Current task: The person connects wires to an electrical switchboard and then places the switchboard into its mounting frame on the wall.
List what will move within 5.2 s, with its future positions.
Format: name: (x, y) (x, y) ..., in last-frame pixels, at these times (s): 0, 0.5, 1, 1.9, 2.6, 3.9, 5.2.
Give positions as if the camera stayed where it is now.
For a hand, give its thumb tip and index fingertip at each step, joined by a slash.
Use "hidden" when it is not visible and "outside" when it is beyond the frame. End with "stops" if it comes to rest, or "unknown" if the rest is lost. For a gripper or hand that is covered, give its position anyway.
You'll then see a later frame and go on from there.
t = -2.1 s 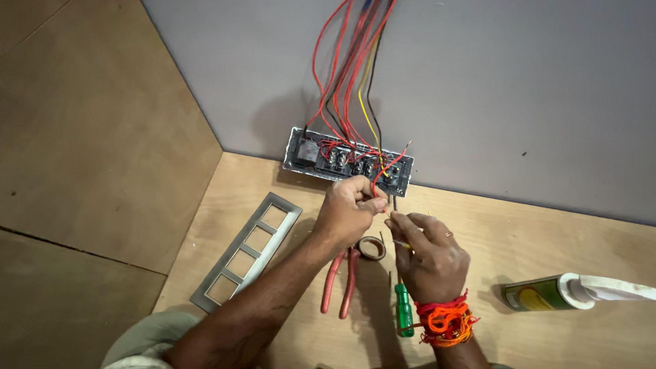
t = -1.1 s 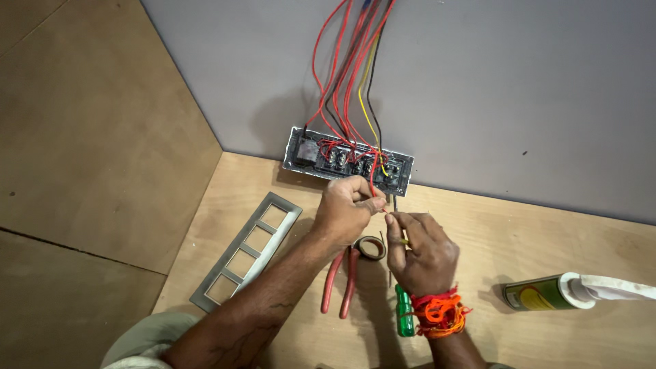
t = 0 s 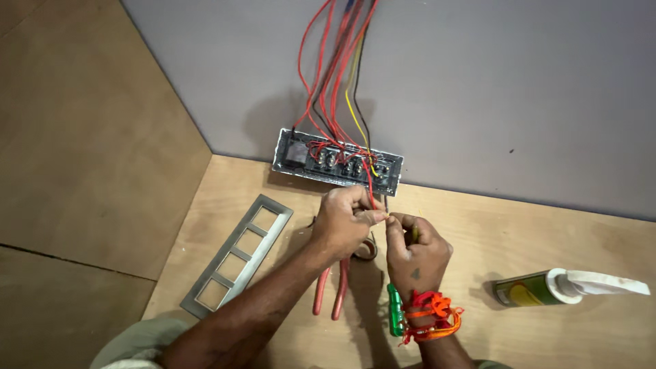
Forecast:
black wired switchboard: (337, 162) (337, 162) (337, 162) (337, 162) (339, 178) (348, 194) (347, 192)
short red wire: (370, 189) (360, 188) (366, 191) (391, 214) (440, 221) (425, 221) (421, 225)
small yellow tester screwdriver: (414, 236) (425, 231) (423, 232) (418, 231) (449, 231) (445, 229) (440, 229)
left hand: (382, 214)/(375, 213) (378, 208)/(378, 207) (379, 214)/(379, 213) (396, 222)/(392, 213) (344, 189)/(340, 189) (364, 218)/(362, 201) (365, 213)/(362, 197)
right hand: (393, 217)/(396, 217) (394, 221)/(386, 218) (389, 227)/(388, 222) (396, 223)/(399, 213) (420, 214)/(419, 211) (420, 212)/(423, 206) (417, 211)/(417, 206)

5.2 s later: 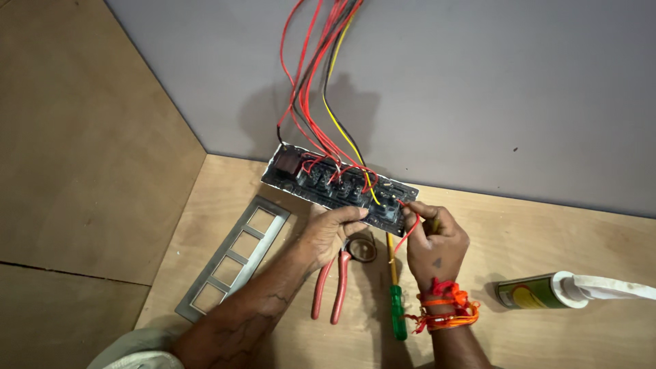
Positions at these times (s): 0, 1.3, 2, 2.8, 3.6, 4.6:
black wired switchboard: (339, 190) (326, 184) (325, 184) (326, 185) (338, 190) (340, 194)
short red wire: (415, 222) (392, 233) (392, 233) (392, 233) (401, 251) (398, 256)
small yellow tester screwdriver: (435, 225) (427, 221) (412, 223) (403, 222) (419, 227) (417, 221)
left hand: (359, 210)/(356, 194) (357, 215)/(349, 197) (357, 218)/(349, 201) (357, 218)/(350, 200) (360, 218)/(357, 201) (363, 223)/(360, 204)
right hand: (411, 208)/(411, 202) (408, 210)/(418, 211) (400, 215)/(409, 217) (404, 217)/(412, 225) (403, 221)/(404, 212) (408, 223)/(405, 219)

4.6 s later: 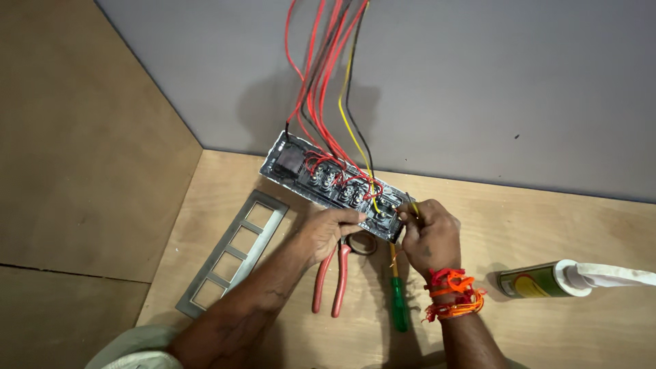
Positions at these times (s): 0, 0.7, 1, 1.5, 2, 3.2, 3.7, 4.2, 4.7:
black wired switchboard: (337, 187) (346, 185) (347, 183) (338, 178) (338, 178) (321, 174) stops
short red wire: (397, 248) (391, 239) (391, 237) (385, 239) (388, 237) (385, 221) stops
small yellow tester screwdriver: (416, 212) (428, 207) (429, 207) (423, 209) (427, 208) (424, 200) (412, 214) (406, 217) (404, 221)
left hand: (361, 216)/(358, 197) (373, 218)/(369, 197) (377, 219)/(373, 201) (369, 213)/(363, 190) (370, 209)/(362, 189) (356, 206)/(348, 189) (354, 208)/(345, 190) (354, 209)/(343, 192) (352, 211)/(348, 200)
right hand: (407, 214)/(404, 210) (420, 216)/(419, 205) (421, 217)/(420, 204) (415, 216)/(412, 206) (410, 201)/(412, 202) (416, 206)/(421, 189) (400, 217)/(405, 203) (392, 215)/(401, 206) (389, 220)/(408, 210)

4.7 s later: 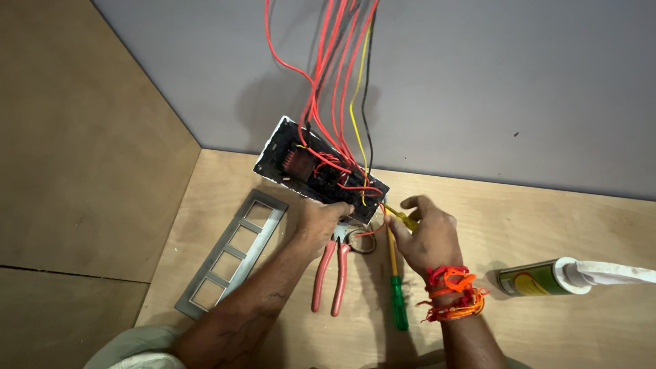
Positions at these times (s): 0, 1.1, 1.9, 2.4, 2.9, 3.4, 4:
small yellow tester screwdriver: (403, 218) (394, 211) (398, 219) (394, 215) (386, 215) (386, 216) (382, 219)
left hand: (351, 208)/(347, 197) (351, 210)/(346, 194) (347, 210)/(345, 199) (344, 208)/(339, 193) stops
right hand: (388, 217)/(406, 207) (396, 204)/(410, 220) (388, 217)/(402, 208) (386, 217)/(397, 209) (376, 215)/(385, 213) (378, 218)/(386, 214) (385, 218)/(379, 229)

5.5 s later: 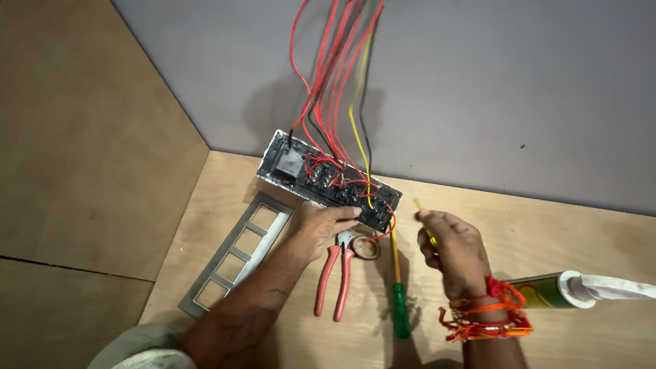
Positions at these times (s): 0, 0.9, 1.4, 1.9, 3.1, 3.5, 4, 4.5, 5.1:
black wired switchboard: (329, 181) (316, 166) stops
short red wire: (394, 221) (421, 207) (412, 207) (400, 204) (376, 196) (375, 195) (373, 193) stops
small yellow tester screwdriver: (427, 230) (431, 223) (416, 223) (414, 226) (394, 220) (405, 228) (391, 223) (399, 226) (409, 230)
left hand: (355, 212)/(350, 198) (384, 237)/(379, 245) (386, 236)/(386, 242) (381, 225)/(386, 219) (378, 213)/(381, 210) (374, 213)/(377, 209) (376, 210)/(380, 206) (377, 211)/(379, 208) (381, 215)/(384, 211)
right hand: (428, 218)/(420, 222) (408, 211)/(405, 219) (397, 214)/(393, 228) (390, 222)/(391, 230) (385, 223)/(384, 240) (390, 225)/(387, 209) (383, 220)/(383, 231) (380, 229)/(389, 214) (393, 225)/(390, 221)

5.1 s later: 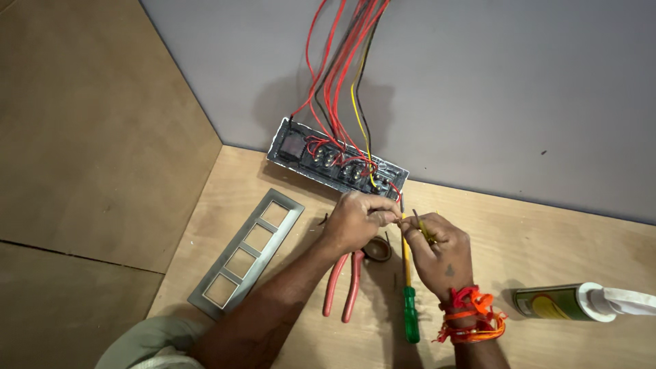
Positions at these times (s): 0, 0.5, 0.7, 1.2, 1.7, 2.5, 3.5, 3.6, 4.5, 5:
black wired switchboard: (338, 161) (338, 161) (338, 161) (338, 161) (338, 161) (338, 161) (364, 188) (366, 187) (382, 191) (383, 189)
short red wire: (399, 197) (408, 204) (402, 197) (401, 197) (403, 198) (407, 214) (438, 206) (437, 205) (447, 214) (438, 215)
small yellow tester screwdriver: (424, 232) (439, 228) (432, 227) (427, 226) (429, 241) (407, 235) (456, 220) (452, 220) (453, 228) (445, 224)
left hand: (395, 216)/(398, 211) (399, 220)/(401, 216) (399, 218)/(400, 213) (394, 216)/(398, 212) (398, 220)/(401, 217) (377, 220)/(365, 222) (365, 213)/(367, 208) (365, 214)/(366, 205) (378, 220)/(380, 208) (374, 219)/(375, 209)
right hand: (408, 226)/(404, 222) (413, 226)/(404, 237) (416, 224)/(402, 229) (409, 225)/(403, 228) (417, 220)/(406, 230) (386, 229)/(386, 233) (421, 214)/(420, 216) (417, 212)/(417, 213) (427, 207)/(427, 213) (418, 211)/(416, 216)

